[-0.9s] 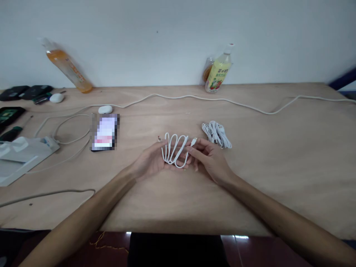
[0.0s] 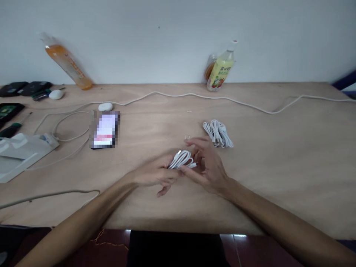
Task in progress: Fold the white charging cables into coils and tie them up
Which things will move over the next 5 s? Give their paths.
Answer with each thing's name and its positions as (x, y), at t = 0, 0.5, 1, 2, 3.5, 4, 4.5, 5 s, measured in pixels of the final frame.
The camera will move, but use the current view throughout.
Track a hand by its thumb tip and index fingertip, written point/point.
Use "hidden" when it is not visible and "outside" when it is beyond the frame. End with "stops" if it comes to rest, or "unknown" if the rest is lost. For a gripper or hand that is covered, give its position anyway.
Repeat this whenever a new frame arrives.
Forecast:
white charging cable: (182, 159) (187, 163) (186, 161) (187, 162) (185, 168) (187, 167) (183, 167) (188, 167)
left hand: (185, 182)/(186, 169) (197, 170)/(198, 162) (183, 154)/(180, 167) (181, 151)/(180, 165) (183, 157)/(179, 170) (184, 156)/(181, 171) (183, 153)/(177, 174) (186, 161)/(182, 170)
right hand: (181, 165)/(182, 147) (187, 157)/(185, 164) (184, 159)/(182, 159) (180, 163)/(182, 163) (182, 156)/(186, 174) (187, 154)/(190, 171) (185, 158)/(185, 172) (182, 154)/(192, 173)

